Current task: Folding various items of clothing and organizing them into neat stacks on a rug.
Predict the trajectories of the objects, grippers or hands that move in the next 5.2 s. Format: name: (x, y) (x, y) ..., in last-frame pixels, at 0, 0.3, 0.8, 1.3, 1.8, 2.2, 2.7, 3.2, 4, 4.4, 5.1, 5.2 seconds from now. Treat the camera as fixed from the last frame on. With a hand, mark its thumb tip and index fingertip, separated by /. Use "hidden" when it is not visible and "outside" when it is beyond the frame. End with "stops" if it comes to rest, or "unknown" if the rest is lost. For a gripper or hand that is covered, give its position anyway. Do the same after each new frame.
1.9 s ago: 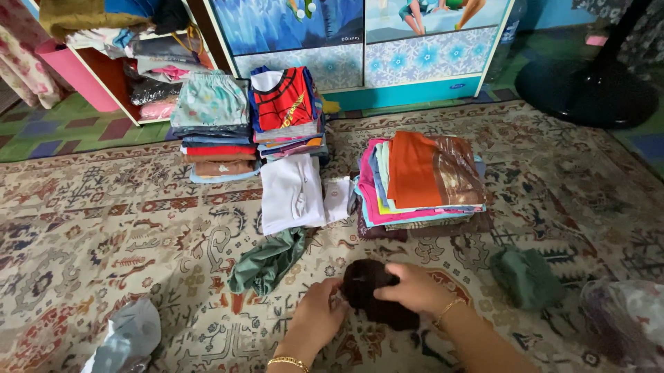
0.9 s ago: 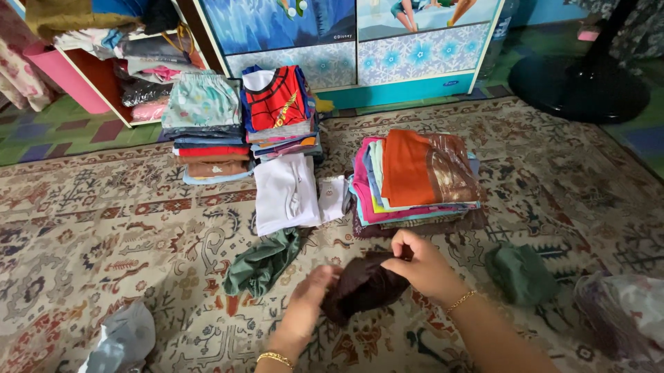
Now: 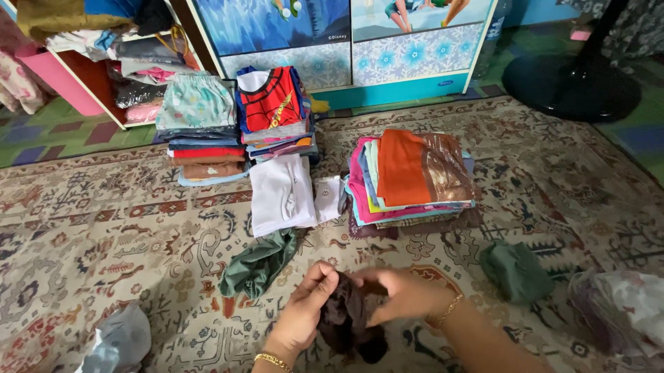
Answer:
dark brown underwear: (344, 316) (361, 310) (342, 300) (376, 285) (350, 256) (348, 268) (372, 291) (365, 296) (368, 296) (368, 288) (369, 279) (370, 285)
left hand: (332, 277)/(336, 282) (340, 292)/(337, 276) (319, 286)/(318, 277) (338, 284)/(326, 290) (325, 272)/(325, 261) (320, 264)/(297, 271) (342, 274)/(335, 271) (315, 326)/(318, 321) (337, 314)/(337, 294) (340, 318)/(336, 280) (341, 333)/(345, 313) (342, 333)/(345, 316)
right hand: (367, 318)/(351, 283) (367, 283)/(376, 283) (360, 314)/(351, 285) (394, 271)/(384, 245) (383, 251)/(384, 246) (372, 245)/(396, 236) (415, 261)/(410, 252) (425, 312)/(425, 317) (396, 298)/(406, 288) (381, 302)/(384, 245) (412, 309)/(404, 298) (414, 320)/(407, 308)

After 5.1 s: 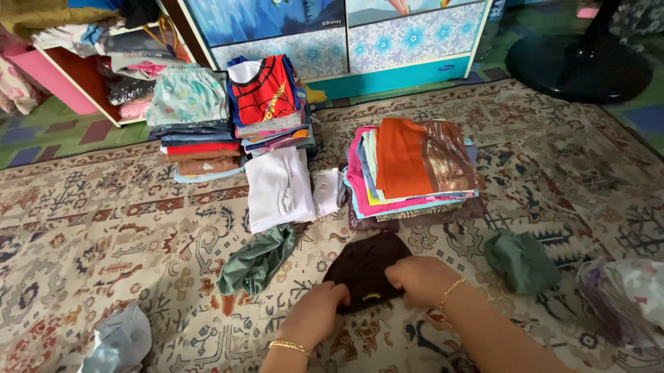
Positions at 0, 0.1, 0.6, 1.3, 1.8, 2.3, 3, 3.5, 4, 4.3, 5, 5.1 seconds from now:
dark brown underwear: (366, 269) (367, 276) (361, 291) (356, 306) (401, 303) (396, 304) (343, 267) (412, 229) (521, 251) (529, 249) (542, 258) (542, 258)
left hand: (339, 324)/(342, 304) (339, 324)/(342, 307) (330, 290)/(317, 278) (341, 284)/(338, 290) (382, 313)/(391, 295) (382, 328)/(386, 299) (322, 250)/(330, 256) (397, 229)/(392, 217) (513, 255)/(488, 233) (498, 260)/(487, 249) (306, 259)/(303, 249) (282, 277)/(275, 260)
right hand: (410, 298)/(402, 287) (412, 309)/(405, 297) (375, 262)/(366, 225) (370, 319)/(390, 311) (411, 303)/(407, 278) (403, 321)/(405, 298) (359, 259)/(351, 256) (434, 216)/(423, 211) (536, 250)/(543, 239) (555, 225)/(576, 206) (447, 237)/(452, 236) (411, 250)/(418, 246)

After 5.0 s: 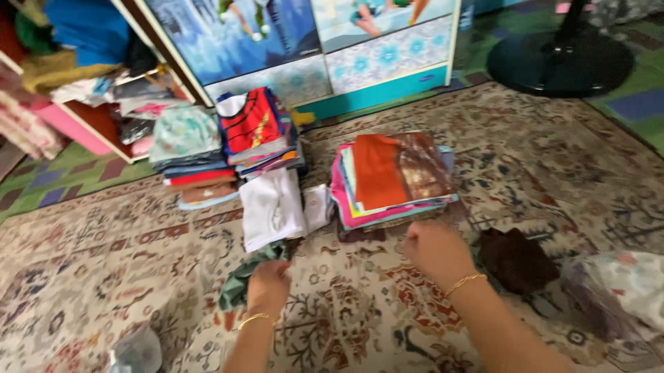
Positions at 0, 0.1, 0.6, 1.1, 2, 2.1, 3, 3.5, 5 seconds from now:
green underwear with orange label: (247, 274) (248, 274) (337, 323) (360, 334) (357, 304) (362, 306) (345, 284) (349, 291) (348, 302)
left hand: (285, 274)/(284, 264) (266, 293)/(258, 277) (356, 372)/(361, 345) (326, 329)/(322, 299) (313, 313)/(320, 303) (308, 316)/(314, 300) (299, 359)/(314, 327) (326, 325)/(316, 305) (327, 318)/(321, 279)
right hand: (408, 243)/(414, 242) (374, 258)/(381, 253) (348, 286)/(354, 282) (367, 303)/(371, 293) (348, 266)/(351, 260) (353, 255)/(354, 247) (399, 299)/(401, 293) (355, 269)/(360, 265) (360, 284)/(346, 273)

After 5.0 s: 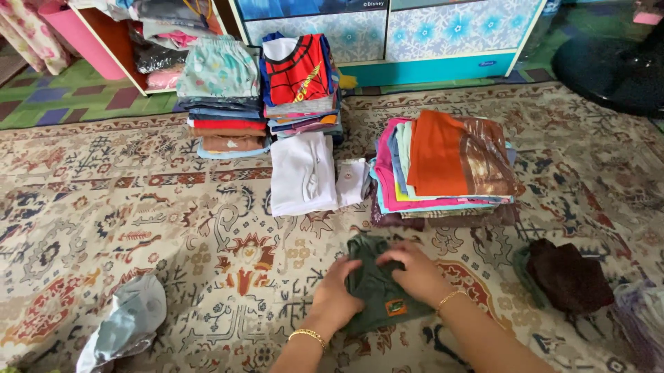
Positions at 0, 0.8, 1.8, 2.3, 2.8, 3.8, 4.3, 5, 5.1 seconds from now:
dark brown underwear: (569, 277) (569, 277) (569, 277) (569, 277) (569, 277) (589, 259) (596, 253) outside outside
green underwear with orange label: (376, 288) (361, 268) (404, 278) (390, 291) (377, 304) (566, 257) (544, 256) outside outside
stack of floral and lilac underwear: (643, 316) (643, 316) (643, 316) (643, 316) (643, 316) (643, 316) (643, 316) (643, 316) outside
left hand: (360, 303)/(358, 262) (351, 292)/(341, 260) (374, 270)/(382, 255) (384, 326)/(381, 284) (353, 278)/(351, 273) (540, 263)/(496, 227) (530, 245)/(495, 252) outside outside
right hand: (397, 273)/(382, 259) (370, 226)/(352, 209) (410, 278)/(415, 254) (377, 288)/(376, 254) (393, 282)/(394, 282) (595, 254)/(597, 243) (562, 262)/(593, 260) outside outside

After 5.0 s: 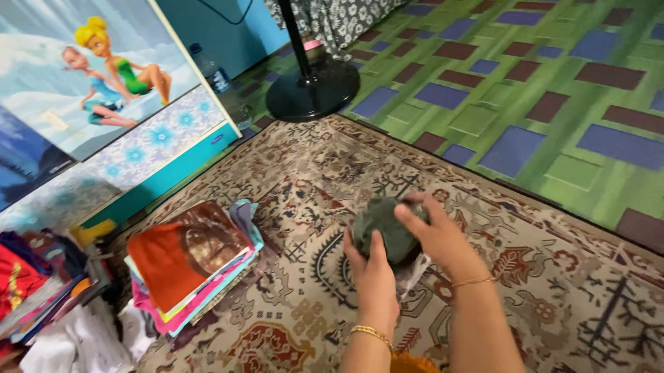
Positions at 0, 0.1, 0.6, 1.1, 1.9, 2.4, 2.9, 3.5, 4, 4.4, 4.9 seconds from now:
dark brown underwear: (409, 255) (409, 277) (413, 273) (383, 273) outside hidden hidden outside hidden hidden hidden
green underwear with orange label: (386, 227) (390, 248) (393, 247) (358, 250) outside outside outside outside outside outside outside
stack of floral and lilac underwear: (414, 275) (406, 274) (366, 269) (325, 264) hidden hidden hidden hidden hidden hidden hidden
small white frilly socks: (136, 329) (136, 329) (136, 329) (136, 329) (136, 329) (136, 329) (127, 320) outside outside outside outside
left hand: (373, 225)/(351, 230) (381, 244)/(356, 236) (385, 246)/(365, 264) (346, 251)/(319, 285) outside outside outside outside outside outside outside
right hand: (400, 211)/(407, 201) (396, 228)/(408, 217) (401, 230)/(423, 228) (365, 226)/(368, 238) outside (114, 372)/(142, 365) (136, 328)/(172, 316) (43, 361)/(61, 314) outside outside outside

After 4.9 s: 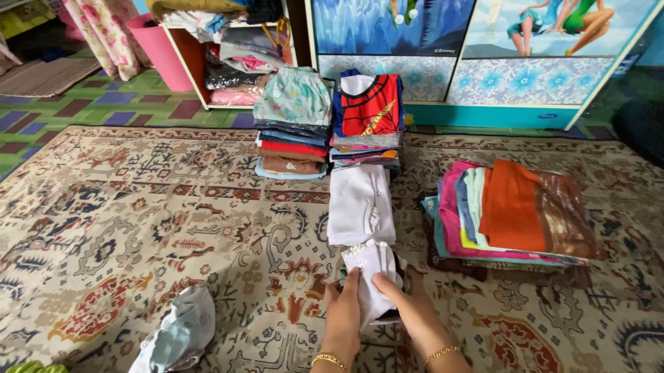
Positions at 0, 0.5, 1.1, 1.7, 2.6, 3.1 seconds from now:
green underwear with orange label: (343, 276) (288, 250) hidden hidden (292, 203) (292, 203)
stack of floral and lilac underwear: hidden hidden (308, 207) (303, 212) (296, 220) (296, 220)
small white frilly socks: (370, 278) (320, 253) (305, 160) (307, 167) (287, 181) (287, 181)
left hand: (351, 270)/(341, 280) (301, 250)/(288, 260) (305, 170)/(298, 158) (309, 189)/(306, 168) outside/(313, 369) outside
right hand: (380, 279)/(394, 268) (336, 253)/(346, 245) (310, 167)/(325, 173) (312, 188)/(313, 182) (317, 365)/(317, 328) outside

